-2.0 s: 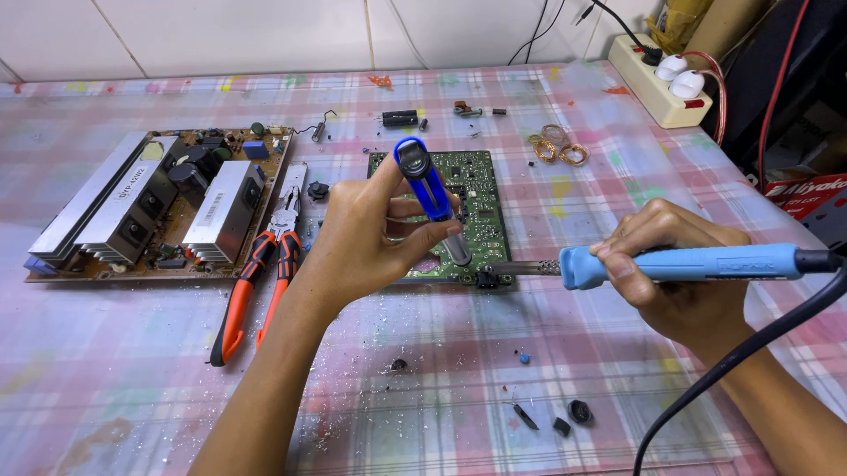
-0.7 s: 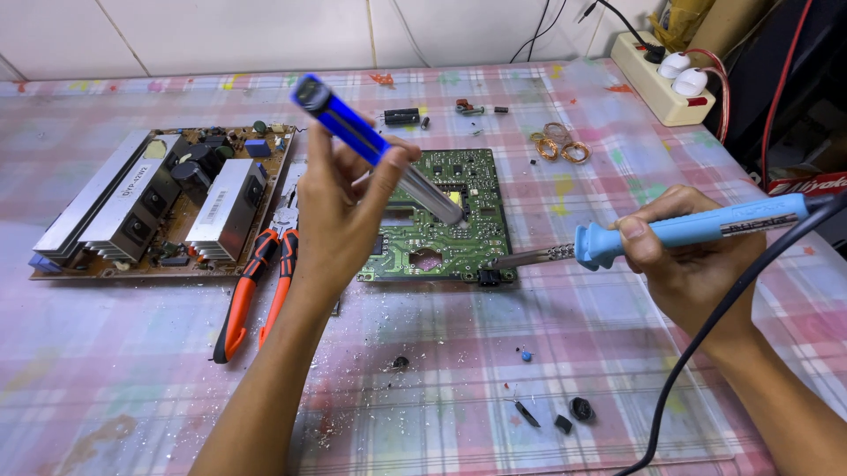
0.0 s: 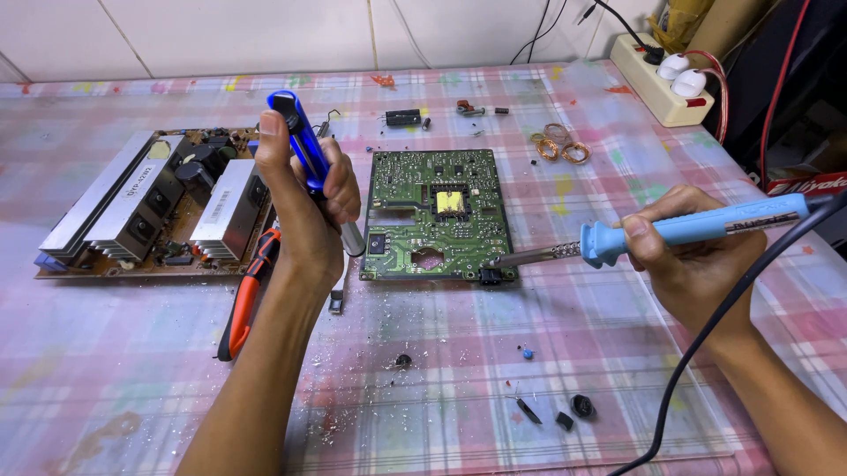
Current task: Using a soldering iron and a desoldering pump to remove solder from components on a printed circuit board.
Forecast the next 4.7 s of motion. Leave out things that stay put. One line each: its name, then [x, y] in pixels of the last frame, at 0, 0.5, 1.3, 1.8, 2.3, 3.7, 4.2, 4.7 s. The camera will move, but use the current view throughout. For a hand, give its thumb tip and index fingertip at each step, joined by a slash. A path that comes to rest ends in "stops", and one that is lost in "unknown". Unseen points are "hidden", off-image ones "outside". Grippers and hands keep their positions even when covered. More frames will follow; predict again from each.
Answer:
blue and silver desoldering pump: [318, 172] [330, 158] [439, 188] [439, 196] [439, 200] [440, 200] [442, 202] [468, 204]
light blue soldering iron: [648, 235] [643, 218] [643, 221] [641, 218] [641, 217] [646, 220] [641, 215] [694, 189]
green circuit board: [437, 214] [437, 214] [437, 214] [437, 214] [437, 214] [437, 214] [437, 214] [454, 218]
left hand: [272, 119]/[322, 187] [319, 142]/[306, 150] [465, 215]/[457, 185] [466, 227]/[455, 200] [466, 231]/[457, 199] [465, 234]/[458, 197] [470, 235]/[459, 198] [495, 225]/[485, 215]
right hand: [630, 216]/[634, 232] [635, 193]/[639, 224] [630, 205]/[632, 222] [633, 195]/[633, 217] [642, 191]/[638, 212] [633, 200]/[638, 221] [637, 193]/[636, 211] [716, 162]/[714, 182]

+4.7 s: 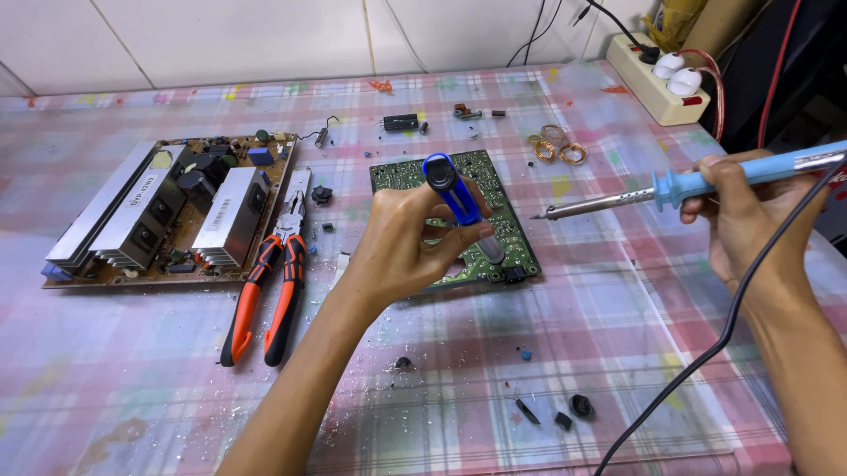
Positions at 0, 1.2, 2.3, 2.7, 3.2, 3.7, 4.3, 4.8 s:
blue and silver desoldering pump: [463, 206] [319, 180] [414, 174] [430, 190] [434, 193] [432, 191] [438, 196] [427, 186]
light blue soldering iron: [688, 186] [659, 207] [659, 214] [658, 219] [662, 228] [658, 226] [651, 218] [652, 223]
left hand: [490, 226]/[480, 216] [287, 154]/[326, 159] [444, 192]/[430, 164] [458, 208]/[445, 174] [458, 215]/[445, 189] [456, 216]/[443, 184] [459, 219]/[449, 189] [457, 209]/[442, 172]
right hand: [710, 160]/[708, 179] [666, 181]/[669, 199] [630, 198]/[640, 210] [625, 206]/[636, 219] [650, 206]/[658, 222] [646, 200]/[659, 221] [622, 205]/[634, 216] [628, 202]/[642, 215]

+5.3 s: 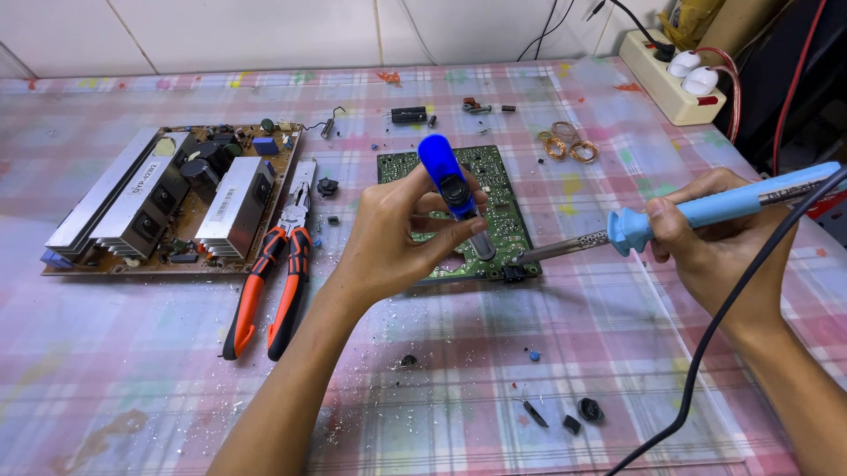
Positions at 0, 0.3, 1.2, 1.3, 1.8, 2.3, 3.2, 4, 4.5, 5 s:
blue and silver desoldering pump: [458, 197] [457, 197] [465, 200] [468, 201] [453, 193] [447, 190] [448, 189] [447, 189] [447, 190] [440, 187]
light blue soldering iron: [671, 221] [669, 221] [687, 209] [687, 209] [675, 210] [652, 212] [653, 210] [651, 211] stops
left hand: [484, 224]/[473, 194] [484, 227]/[475, 196] [490, 228]/[478, 192] [494, 227]/[486, 190] [478, 219]/[471, 189] [473, 217]/[468, 182] [473, 216]/[467, 188] [472, 217]/[467, 193] [473, 216]/[467, 193] [466, 212]/[459, 184]
right hand: [650, 198]/[659, 216] [642, 202]/[653, 217] [683, 180]/[692, 204] [685, 180]/[694, 205] [674, 184]/[679, 204] [660, 183]/[662, 201] [662, 182]/[663, 201] [661, 182]/[665, 201] [662, 184]/[664, 203] [655, 183]/[657, 206]

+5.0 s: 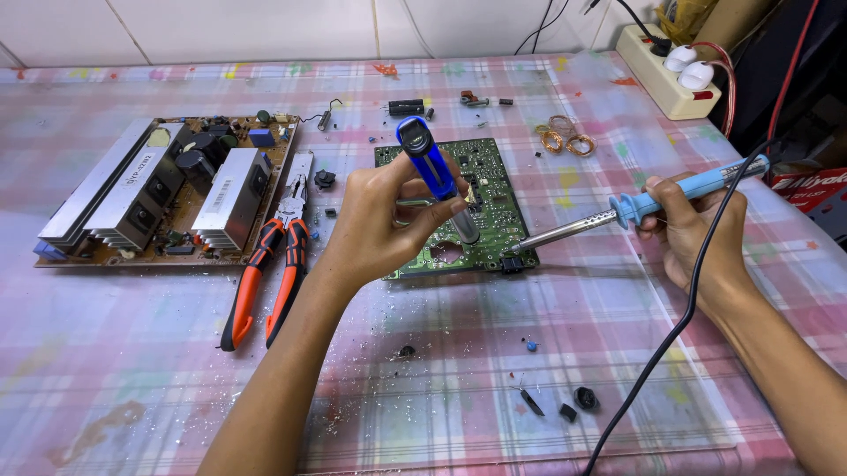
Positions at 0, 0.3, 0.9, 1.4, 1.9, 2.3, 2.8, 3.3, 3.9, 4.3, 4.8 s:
blue and silver desoldering pump: [438, 178] [438, 179] [438, 178] [437, 179] [437, 179] [438, 178] [437, 180] [435, 180] [434, 178] [433, 178] [409, 163]
light blue soldering iron: [642, 206] [638, 207] [661, 200] [662, 199] [665, 198] [680, 200] [670, 181] [651, 165] stops
left hand: [465, 204]/[457, 176] [463, 203]/[456, 175] [463, 204]/[456, 176] [463, 204]/[456, 176] [464, 205]/[456, 175] [463, 203]/[456, 177] [463, 204]/[455, 176] [460, 201]/[450, 176] [459, 201]/[449, 174] [458, 199]/[451, 176] [428, 163]/[424, 151]
right hand: [651, 176]/[652, 199] [649, 178]/[651, 195] [673, 171]/[680, 188] [672, 171]/[688, 196] [676, 167]/[687, 191] [681, 169]/[687, 196] [645, 160]/[654, 179] [613, 165]/[626, 175] [605, 163]/[617, 171] stops

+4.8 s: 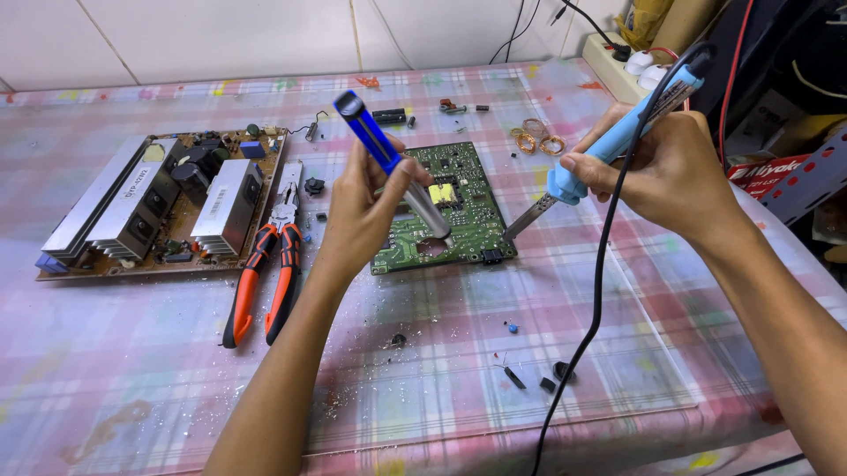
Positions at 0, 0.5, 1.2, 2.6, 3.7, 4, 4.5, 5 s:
blue and silver desoldering pump: [393, 164] [317, 165] [330, 151] [396, 161] stops
light blue soldering iron: [601, 155] [646, 206] [635, 214] [641, 222] [634, 215] stops
left hand: [410, 163]/[406, 153] [267, 121]/[323, 176] [321, 142]/[309, 154] [414, 171]/[410, 153] [415, 174]/[407, 161] stops
right hand: [566, 158]/[576, 167] [627, 193]/[636, 204] [627, 192]/[640, 210] [639, 200]/[646, 220] [633, 192]/[645, 218] [634, 191]/[642, 215] stops

